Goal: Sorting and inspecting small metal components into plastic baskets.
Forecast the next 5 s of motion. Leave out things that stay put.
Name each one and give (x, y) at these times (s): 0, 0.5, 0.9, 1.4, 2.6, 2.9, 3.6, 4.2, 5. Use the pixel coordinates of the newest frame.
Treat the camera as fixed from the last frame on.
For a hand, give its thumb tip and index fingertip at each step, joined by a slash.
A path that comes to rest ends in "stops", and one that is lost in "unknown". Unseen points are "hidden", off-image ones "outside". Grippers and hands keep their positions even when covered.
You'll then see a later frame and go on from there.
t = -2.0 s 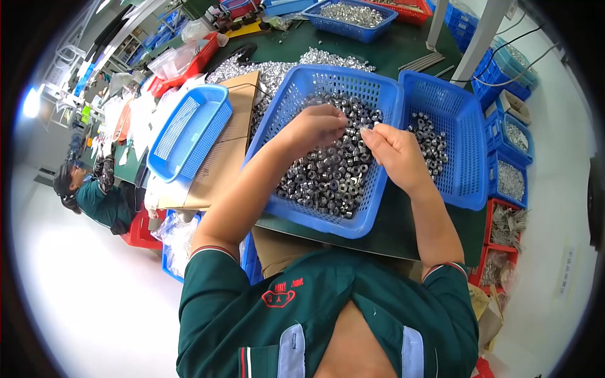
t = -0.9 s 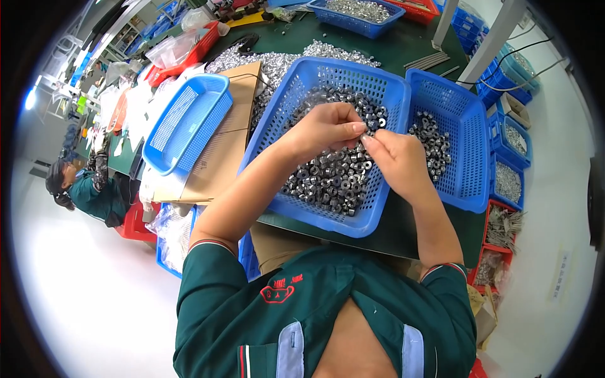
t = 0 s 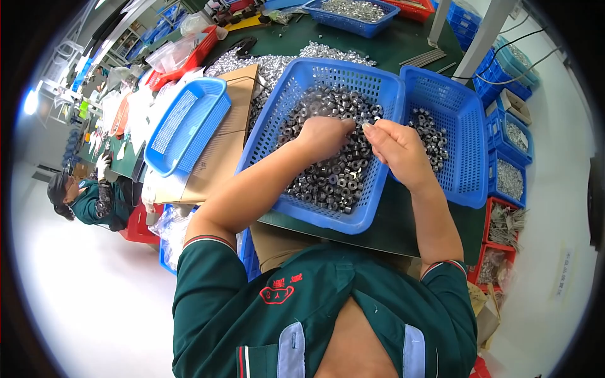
small metal deburring tool: (366, 125) (359, 126) (358, 130) (356, 136) (352, 196) (384, 171) (380, 131) (374, 134) (371, 123)
shiny metal nut: hidden (350, 117) (350, 129) (350, 137) hidden hidden hidden hidden hidden
left hand: (344, 143)/(341, 135) (351, 118)/(353, 115) (361, 141)/(355, 126) (353, 148)/(353, 131) (417, 145)/(422, 145) (422, 137)/(428, 136) (339, 152)/(343, 142) (342, 157)/(348, 150) (346, 113)/(357, 107)
right hand: (368, 127)/(378, 151) (361, 131)/(372, 152) (363, 133)/(370, 150) (360, 141)/(364, 155) (354, 209)/(380, 210) (380, 180)/(404, 189) (382, 139)/(396, 153) (375, 142)/(392, 155) (374, 131)/(385, 142)

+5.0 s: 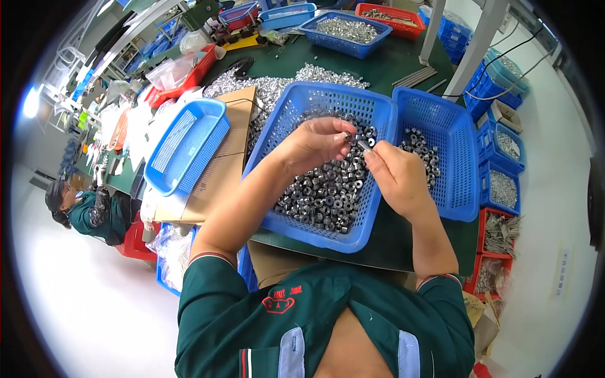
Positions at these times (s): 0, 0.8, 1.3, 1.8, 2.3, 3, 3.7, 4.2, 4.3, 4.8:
small metal deburring tool: (365, 146) (354, 159) (359, 150) (368, 141) (371, 145) (360, 148) (354, 149) (367, 141) (365, 143) (361, 144)
shiny metal nut: (348, 136) (358, 145) (361, 146) (354, 133) hidden hidden hidden hidden hidden hidden
left hand: (341, 136)/(352, 130) (356, 145)/(353, 150) (353, 146)/(356, 142) (348, 131)/(352, 131) (327, 176)/(331, 171) (349, 140)/(353, 139) (348, 136)/(350, 144) (344, 150)/(346, 146) (342, 168)/(345, 164) (342, 172)/(341, 166)
right hand: (368, 154)/(379, 164) (354, 165)/(367, 172) (360, 154)/(367, 174) (373, 140)/(382, 167) (373, 148)/(377, 172) (361, 150)/(365, 166) (353, 154)/(367, 164) (368, 143)/(368, 165) (367, 145)/(367, 167) (362, 149)/(369, 170)

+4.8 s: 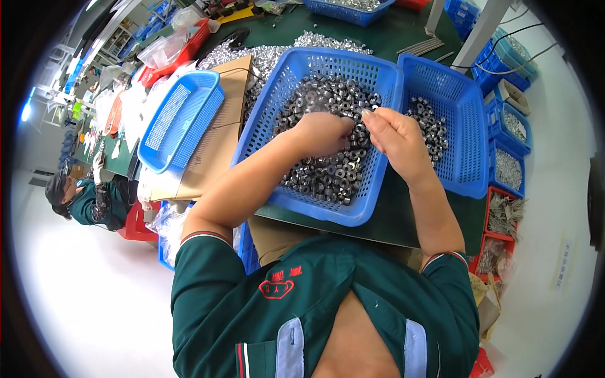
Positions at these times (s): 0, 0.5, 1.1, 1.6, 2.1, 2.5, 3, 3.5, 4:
small metal deburring tool: (365, 112) (361, 117) (358, 115) (356, 119) (380, 102) (376, 106) (371, 108) (361, 110) (358, 117)
left hand: (345, 142)/(343, 136) (353, 114)/(345, 109) (353, 99)/(348, 106) (353, 101)/(350, 109) (347, 93)/(349, 101) (343, 137)/(347, 128) (351, 115)/(348, 113) (352, 97)/(368, 104) (352, 103)/(356, 112)
right hand: (366, 116)/(374, 140) (362, 120)/(368, 140) (361, 120)/(369, 138) (355, 126)/(370, 135) (382, 102)/(390, 131) (378, 109)/(380, 135) (371, 111)/(378, 135) (364, 114)/(367, 132) (357, 120)/(372, 131)

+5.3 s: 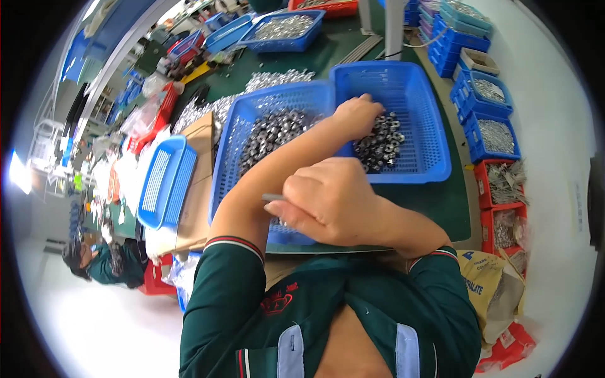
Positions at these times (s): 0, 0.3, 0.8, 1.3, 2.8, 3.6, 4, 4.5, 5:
small metal deburring tool: (274, 198) (299, 150) (291, 157) (297, 140) (295, 145) (296, 143) (300, 138) (297, 149) (298, 149)
shiny metal nut: hidden hidden hidden hidden hidden hidden (285, 130) (294, 146) (295, 147)
left hand: (371, 122)/(381, 113) (314, 117)/(319, 107) (287, 175)/(291, 169) (277, 139)/(284, 129) (285, 143)/(292, 140) (305, 178)/(303, 173) (279, 132)/(291, 122) (288, 142)/(291, 141) (289, 142)/(292, 139)
right hand: (279, 204)/(305, 201) (300, 158)/(327, 166) (290, 163)/(316, 170) (301, 146)/(317, 154) (299, 145)/(313, 162) (297, 147)/(319, 159) (301, 147)/(315, 156) (297, 155)/(314, 159) (297, 150)/(313, 162)

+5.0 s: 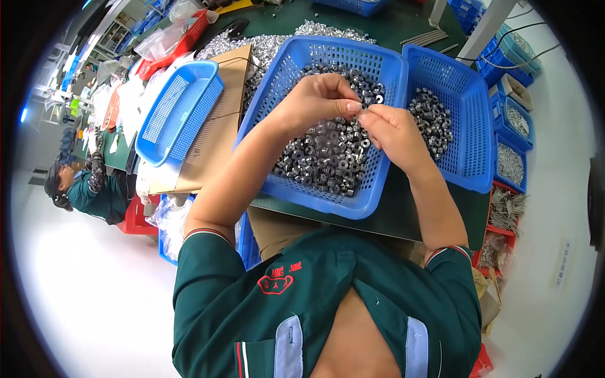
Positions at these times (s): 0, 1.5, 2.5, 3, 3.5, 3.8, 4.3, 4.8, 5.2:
small metal deburring tool: (360, 112) (362, 108) (363, 105) (383, 96) (378, 99) (378, 99) (373, 101) (368, 101) (363, 104)
left hand: (356, 102)/(355, 100) (350, 96)/(346, 99) (357, 94)/(358, 100) (361, 122)/(363, 113) (362, 131)/(362, 125) (365, 138)/(363, 131) (362, 136)/(361, 130) (347, 87)/(352, 85) (356, 93)/(365, 94)
right hand: (361, 114)/(371, 132) (362, 112)/(373, 131) (363, 110)/(373, 129) (385, 97)/(392, 126) (377, 103)/(391, 129) (376, 102)/(389, 128) (373, 105)/(382, 129) (375, 106)/(380, 124) (366, 110)/(375, 126)

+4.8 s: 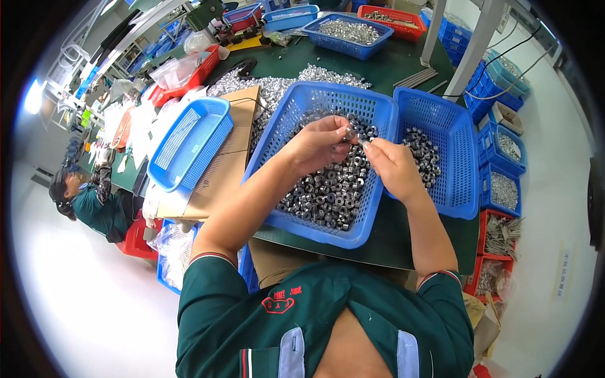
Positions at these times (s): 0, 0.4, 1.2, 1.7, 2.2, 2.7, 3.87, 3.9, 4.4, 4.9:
small metal deburring tool: (362, 142) (358, 144) (359, 143) (368, 142) (364, 143) (359, 145) (336, 171) (336, 181) (351, 201) (390, 147)
shiny metal nut: hidden hidden hidden hidden hidden (351, 142) (369, 125) (369, 125) hidden hidden
left hand: (344, 129)/(348, 128) (352, 135)/(360, 136) (352, 132)/(358, 135) (351, 189)/(360, 181) (352, 185)/(359, 179) (346, 136)/(358, 141) (369, 115)/(373, 124) (385, 122)/(386, 130) (423, 158)/(424, 155) (377, 124)/(381, 117)
right hand: (368, 146)/(373, 163) (360, 150)/(368, 164) (362, 148)/(366, 164) (368, 147)/(376, 164) (365, 148)/(374, 165) (362, 151)/(362, 162) (341, 182)/(355, 191) (341, 188)/(357, 196) (356, 211)/(373, 211) (389, 157)/(394, 163)

